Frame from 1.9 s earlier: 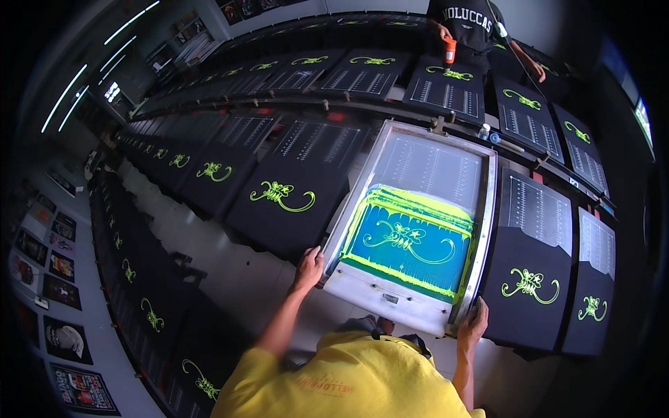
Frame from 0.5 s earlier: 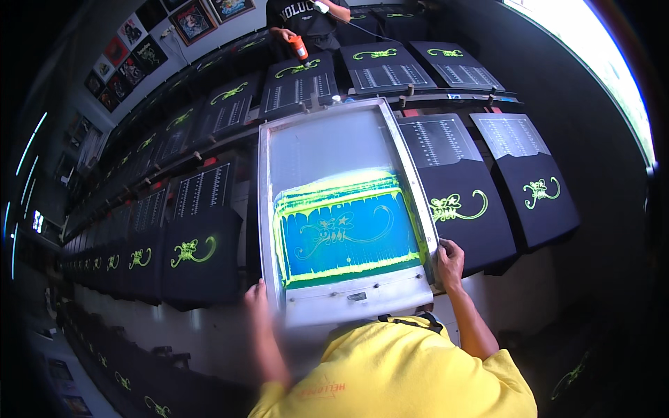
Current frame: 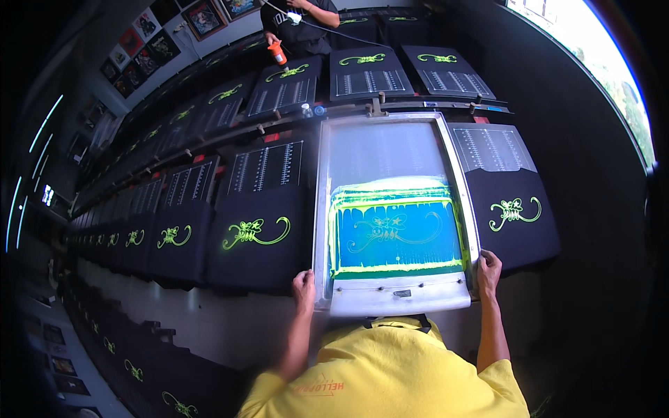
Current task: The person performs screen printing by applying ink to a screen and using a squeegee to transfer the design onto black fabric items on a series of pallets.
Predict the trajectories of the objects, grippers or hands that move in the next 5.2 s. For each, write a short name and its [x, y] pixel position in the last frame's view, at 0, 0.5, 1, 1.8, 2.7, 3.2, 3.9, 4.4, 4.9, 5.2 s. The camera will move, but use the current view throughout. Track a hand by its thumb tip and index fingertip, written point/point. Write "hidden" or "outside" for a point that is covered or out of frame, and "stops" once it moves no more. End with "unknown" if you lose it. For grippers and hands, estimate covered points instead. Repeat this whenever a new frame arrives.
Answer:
squeegee with metal handle and green blade: [400, 293] [405, 283] [402, 282] [397, 283] [403, 280] [399, 258] [402, 261] [394, 201] [400, 233] [403, 275]
left hand: [309, 270]/[311, 277] [314, 264]/[315, 272] [313, 262]/[314, 274] [315, 264]/[313, 267] [352, 307]/[354, 284] [341, 268]/[347, 259] [343, 267]/[350, 257] [339, 207]/[344, 204] [337, 242]/[345, 231] [340, 289]/[349, 273]
right hand: [480, 256]/[478, 251] [481, 246]/[480, 241] [478, 246]/[476, 240] [470, 248]/[468, 242] [460, 293]/[452, 267] [456, 255]/[452, 246] [456, 261]/[452, 250] [445, 197]/[442, 195] [456, 231]/[453, 225] [455, 281]/[452, 269]

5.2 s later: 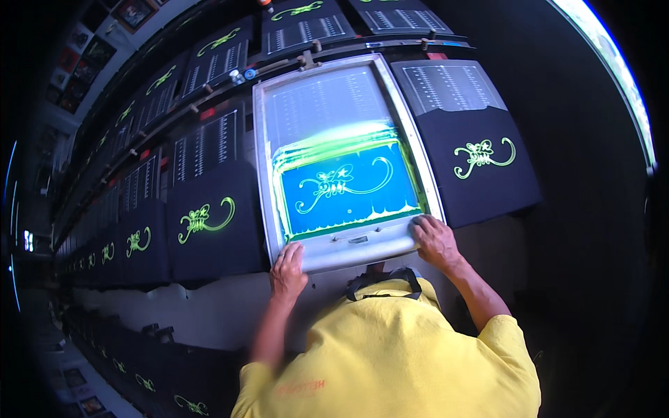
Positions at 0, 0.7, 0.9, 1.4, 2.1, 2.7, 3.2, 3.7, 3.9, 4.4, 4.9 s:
aluminum screen printing frame with blue stencil: [340, 157] [338, 156] [337, 157] [340, 157] [335, 159] [342, 154] [352, 150] stops
left hand: [294, 266]/[300, 247] [267, 248]/[258, 240] [260, 243]/[259, 245] [261, 238]/[263, 249] [258, 234]/[264, 238] [267, 226]/[275, 228] [280, 221]/[283, 229] stops
right hand: [421, 240]/[416, 227] [436, 214]/[440, 197] [433, 210]/[436, 197] [434, 202]/[434, 193] [433, 199]/[433, 192] [442, 205]/[442, 194] [451, 202]/[451, 193] [450, 198]/[450, 189] [451, 199]/[451, 189] [452, 202]/[453, 191] [450, 202]/[450, 195]

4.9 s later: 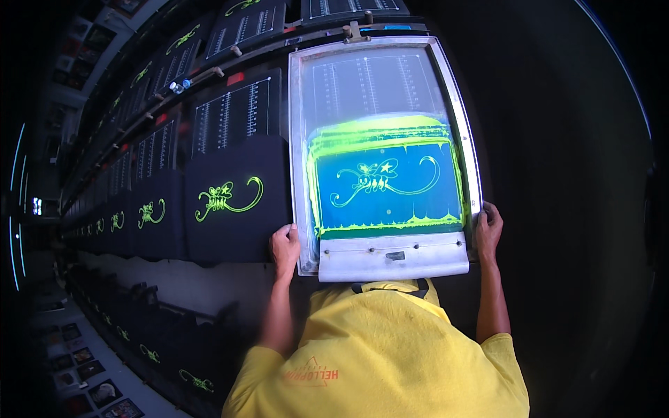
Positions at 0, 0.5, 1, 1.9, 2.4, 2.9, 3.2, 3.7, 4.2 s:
left hand: [295, 225]/[293, 228] [291, 200]/[294, 196] stops
right hand: [484, 212]/[482, 204] [480, 186]/[477, 184] [480, 180]/[475, 183] stops

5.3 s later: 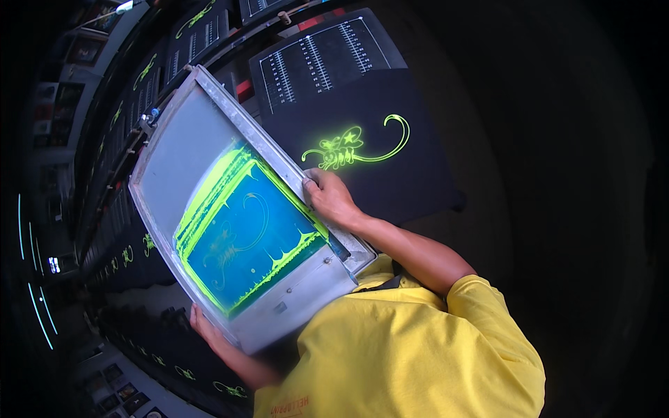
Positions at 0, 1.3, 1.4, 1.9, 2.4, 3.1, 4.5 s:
aluminum screen printing frame with blue stencil: [230, 207] [241, 187] stops
squeegee with metal handle and green blade: [287, 300] [289, 286] [287, 284] [287, 285] [288, 287] [283, 293] [281, 296]
left hand: [195, 304]/[195, 299] [197, 246]/[202, 240] stops
right hand: [307, 181]/[306, 178] [365, 188]/[369, 181] [363, 188]/[366, 182] [361, 187]/[363, 181] [365, 188]/[370, 179] [361, 193]/[372, 183] [365, 187]/[374, 182]

